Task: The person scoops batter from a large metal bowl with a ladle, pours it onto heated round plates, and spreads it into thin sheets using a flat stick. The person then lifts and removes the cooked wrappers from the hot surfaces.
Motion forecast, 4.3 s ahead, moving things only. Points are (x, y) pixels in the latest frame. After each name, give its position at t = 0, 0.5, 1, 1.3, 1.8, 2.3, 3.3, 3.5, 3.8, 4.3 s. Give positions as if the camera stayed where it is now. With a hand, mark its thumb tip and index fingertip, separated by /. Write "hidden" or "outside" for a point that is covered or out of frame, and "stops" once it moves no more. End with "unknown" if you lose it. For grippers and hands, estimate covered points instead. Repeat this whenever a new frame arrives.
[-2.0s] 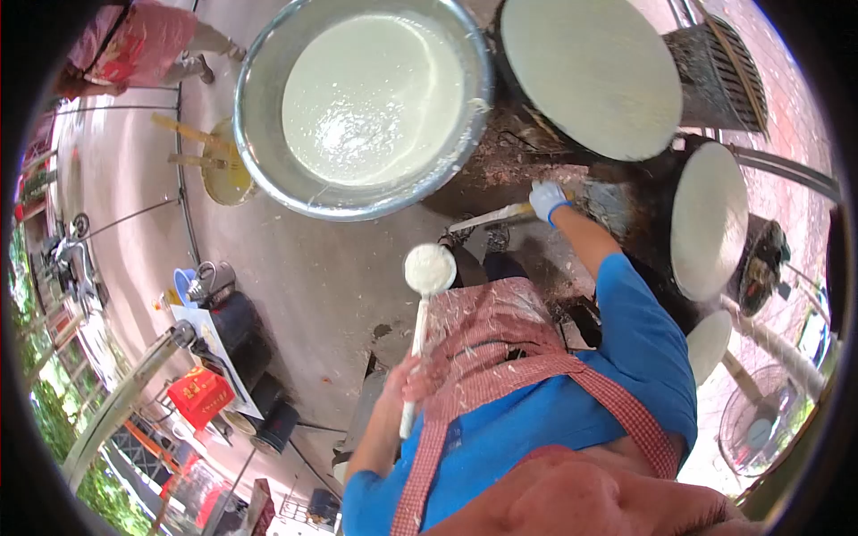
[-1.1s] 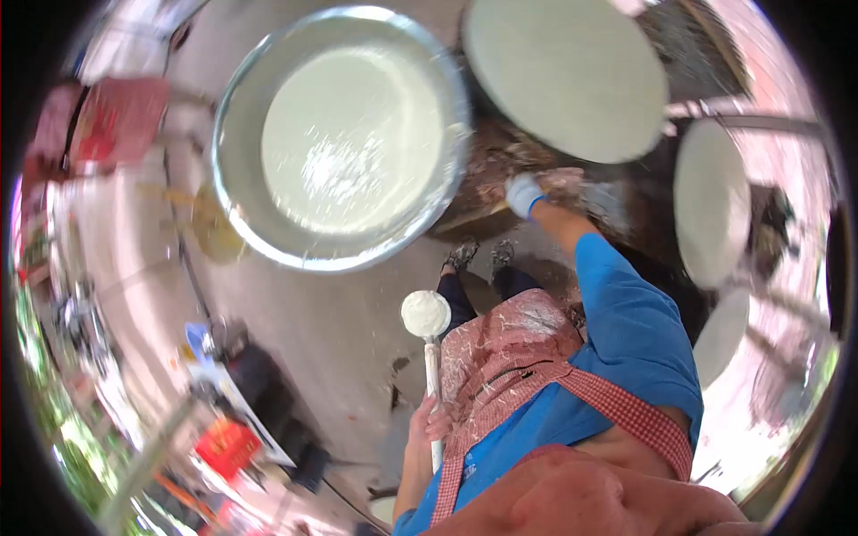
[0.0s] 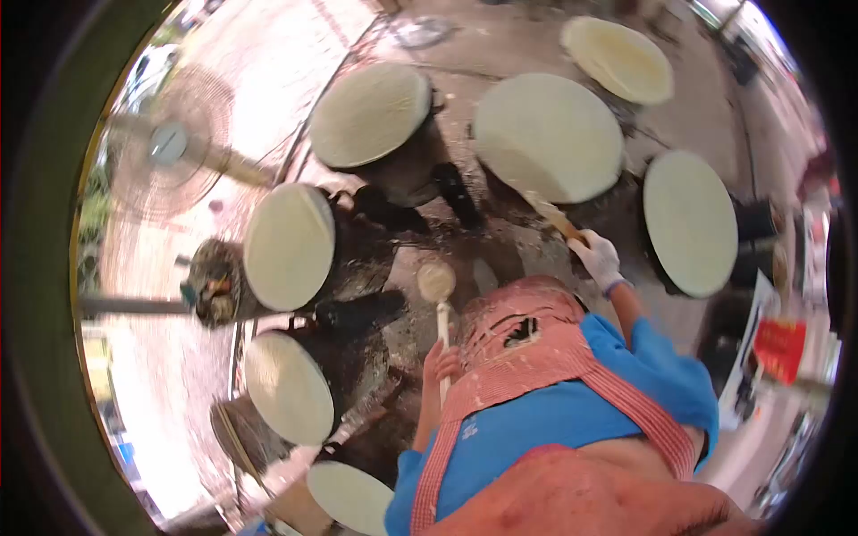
metal ladle with white handle: (442, 316) (388, 304) (378, 320) (391, 344) (417, 402) (453, 407) (387, 336) (377, 303) (378, 276) (360, 260)
flat wooden spreading stick: (550, 214) (485, 163) (374, 233) (336, 286) (405, 317) (400, 295) (390, 239) (365, 178) (349, 178) (324, 101)
left hand: (434, 342)/(445, 329) (390, 327)/(395, 314) (385, 333)/(384, 321) (404, 360)/(404, 347) (438, 420)/(441, 421) (479, 420)/(468, 410) (398, 366)/(406, 353) (385, 330)/(388, 313) (382, 306)/(391, 288) (357, 285)/(368, 277)
right hand: (572, 243)/(578, 237) (495, 180)/(508, 177) (421, 223)/(422, 211) (360, 222)/(348, 219) (403, 272)/(404, 268) (386, 288)/(384, 287) (448, 240)/(454, 234) (432, 178)/(428, 167) (393, 149)/(382, 135) (353, 82)/(356, 79)

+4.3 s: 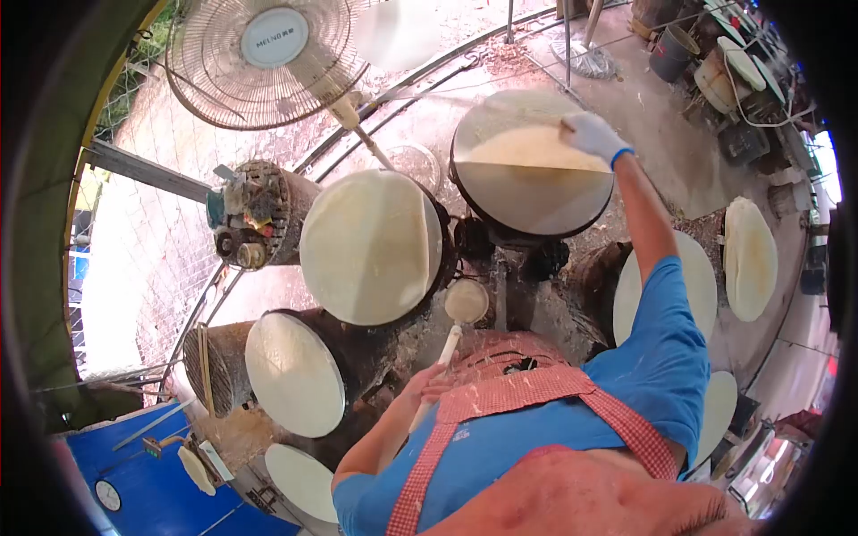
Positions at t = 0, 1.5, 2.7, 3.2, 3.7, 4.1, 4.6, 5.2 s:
metal ladle with white handle: (454, 335) (568, 340) (437, 534) outside outside (386, 465) (540, 162) (498, 76)
flat wooden spreading stick: (516, 123) (777, 274) (409, 535) outside outside (447, 433) (641, 233) (593, 170)
thin round wrapper: (532, 141) (754, 258) hidden hidden hidden (754, 258) stops
left hand: (442, 363)/(453, 354) (554, 367)/(572, 358) (438, 532)/(441, 534) outside outside (382, 471)/(392, 467) (551, 196)/(543, 181) (498, 124)/(489, 88)
right hand: (566, 133)/(568, 129) (754, 297)/(754, 306) (407, 528)/(399, 520) outside outside/(397, 533) (504, 433)/(506, 417) (660, 295)/(663, 275) (601, 215)/(606, 208)

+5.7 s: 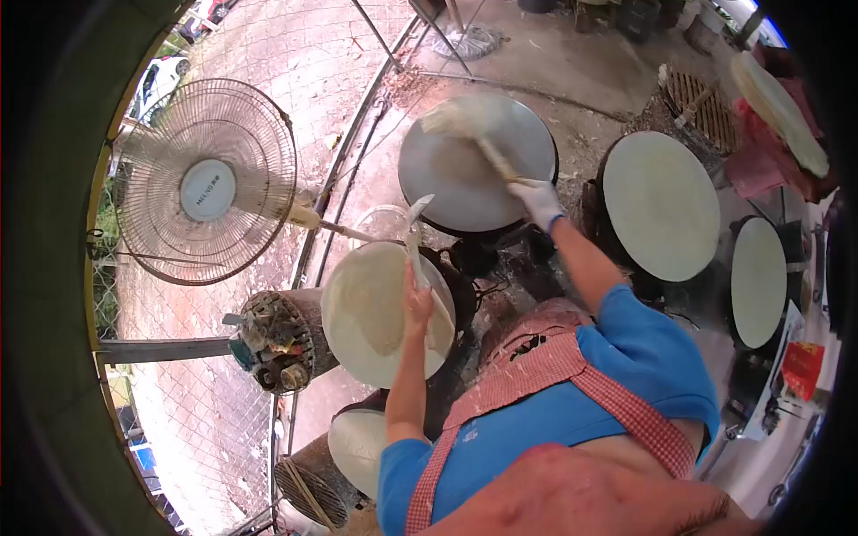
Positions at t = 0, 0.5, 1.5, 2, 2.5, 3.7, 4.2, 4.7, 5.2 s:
metal ladle with white handle: (413, 245) (406, 258) (439, 320) (445, 338) (440, 361) (445, 389) (461, 366) (465, 350) (446, 368)
flat wooden spreading stick: (492, 154) (483, 146) (467, 157) (480, 179) (518, 197) (507, 246) (553, 195) (533, 125) (539, 175)
left hand: (425, 288)/(410, 262) (429, 293)/(407, 276) (470, 340)/(451, 331) (479, 357)/(460, 349) (473, 386)/(450, 373) (465, 432)/(458, 400) (477, 405)/(470, 377) (481, 387)/(472, 367) (458, 400)/(455, 379)
right hand: (515, 187)/(515, 182) (532, 168)/(527, 164) (524, 152)/(520, 158) (545, 157)/(535, 161) (592, 171)/(593, 176) (531, 268)/(533, 259) (576, 236)/(577, 232) (546, 143)/(550, 142) (557, 210)/(552, 212)

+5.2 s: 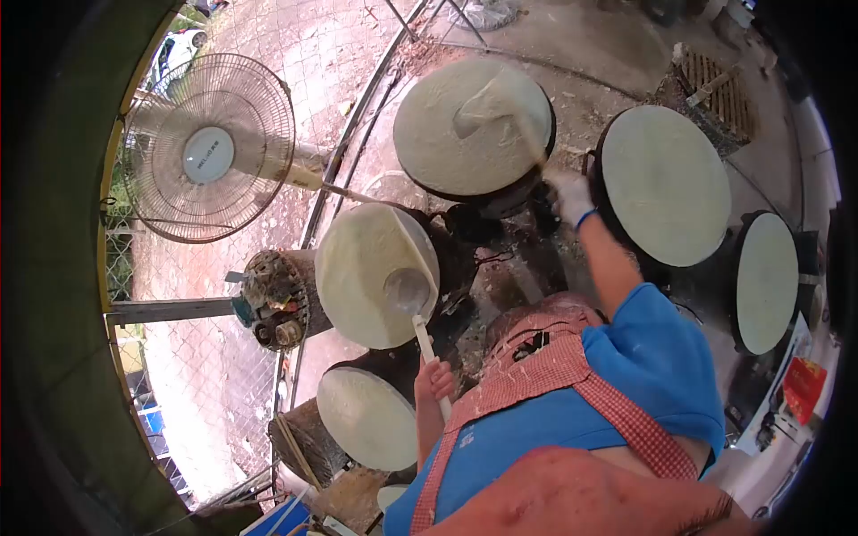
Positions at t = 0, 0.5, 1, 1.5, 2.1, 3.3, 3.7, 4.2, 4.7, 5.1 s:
metal ladle with white handle: (421, 330) (422, 314) (427, 198) (434, 270) (467, 420) (478, 520) (456, 525) (473, 530) (502, 518) (509, 507)
flat wooden spreading stick: (531, 141) (508, 127) (530, 132) (456, 200) (344, 207) (236, 447) (239, 497) (246, 437) (381, 398) (455, 412)
thin round wrapper: (375, 275) (375, 275) (375, 275) (375, 275) (375, 275) (286, 387) (270, 449) outside stops
left hand: (430, 363)/(430, 341) (427, 342)/(431, 331) (438, 200)/(432, 216) (440, 284)/(446, 277) (484, 431)/(480, 419) (493, 524)/(484, 517) (473, 527)/(462, 523) (485, 531)/(477, 525) (519, 522)/(509, 515) (525, 512)/(516, 506)
right hand: (549, 178)/(544, 180) (545, 142)/(551, 140) (576, 178)/(578, 173) (543, 244)/(542, 223) (401, 236)/(415, 223) (236, 428)/(227, 416) (245, 490)/(238, 482) (282, 435)/(284, 425) (422, 392)/(419, 371) (512, 400)/(512, 383)

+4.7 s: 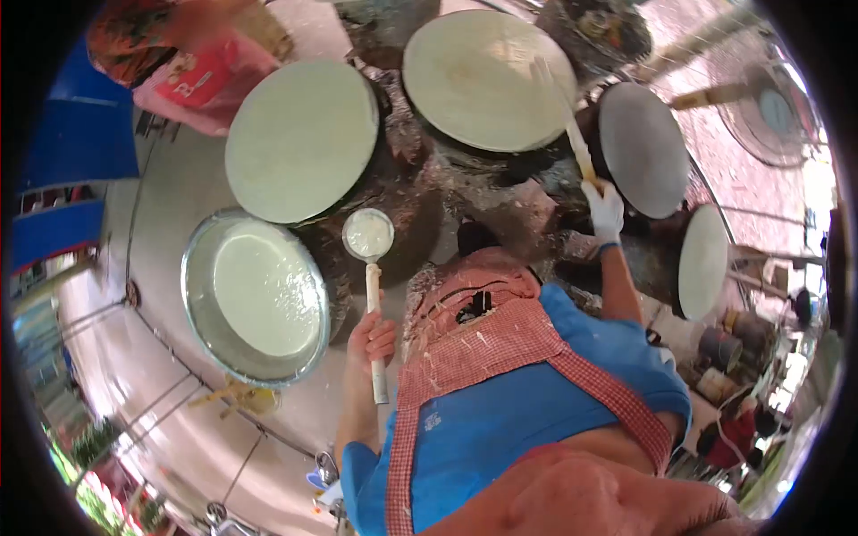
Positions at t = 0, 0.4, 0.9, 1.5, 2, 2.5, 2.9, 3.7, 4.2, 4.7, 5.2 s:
metal ladle with white handle: (373, 281) (408, 292) (438, 298) (387, 308) (351, 273) (344, 232) (338, 223) (282, 319) (295, 338) (159, 433) (193, 412)
flat wooden spreading stick: (568, 123) (565, 219) (502, 166) (401, 75) outside outside outside (268, 160) (282, 291) (174, 328) (238, 323)
thin round wrapper: (488, 80) (488, 80) (488, 80) (488, 80) (557, 3) outside outside outside stops
left hand: (374, 313)/(383, 292) (401, 317)/(413, 302) (437, 323)/(447, 307) (388, 337)/(396, 320) (353, 302)/(360, 283) (358, 257)/(356, 237) (353, 252)/(352, 230) (307, 341)/(299, 317) (303, 337)/(304, 342) (181, 440)/(167, 429) (208, 419)/(205, 427)
right hand: (588, 184)/(598, 182) (589, 290)/(596, 286) (550, 225)/(558, 216) (483, 107)/(486, 101) outside outside outside (311, 115)/(312, 104) (302, 269)/(305, 251) (235, 309)/(226, 288) (291, 314)/(298, 303)

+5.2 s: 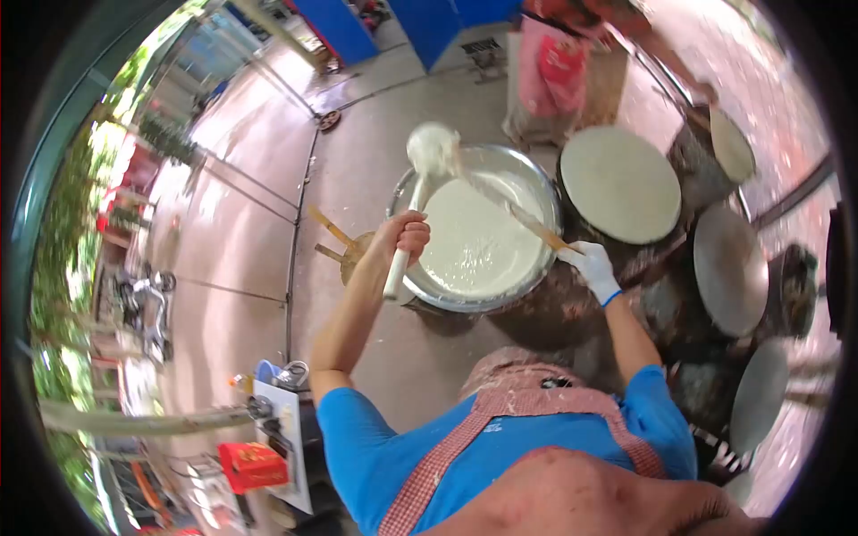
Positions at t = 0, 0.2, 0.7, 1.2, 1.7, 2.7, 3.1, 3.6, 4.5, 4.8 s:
metal ladle with white handle: (420, 194) (490, 155) (716, 301) (740, 243) (741, 220) (669, 252) (655, 279) (631, 296) (612, 313) (589, 314)
flat wooden spreading stick: (516, 212) (593, 216) (715, 380) (762, 319) (754, 267) (754, 262) (754, 257) (739, 276) (717, 300) (723, 283)
left hand: (420, 214)/(406, 214) (484, 217)/(490, 200) (706, 304)/(712, 308) (726, 253)/(738, 237) (727, 231)/(742, 210) (661, 283)/(658, 254) (650, 314)/(644, 286) (632, 323)/(624, 312) (617, 339)/(609, 328) (589, 342)/(584, 329)
right hand: (564, 252)/(567, 254) (632, 292)/(632, 287) (696, 446)/(694, 451) (747, 367)/(753, 361) (741, 295)/(743, 292) (747, 312)/(743, 308) (758, 311)/(754, 308) (756, 324)/(750, 323) (749, 336)/(748, 335) (754, 327)/(753, 324)

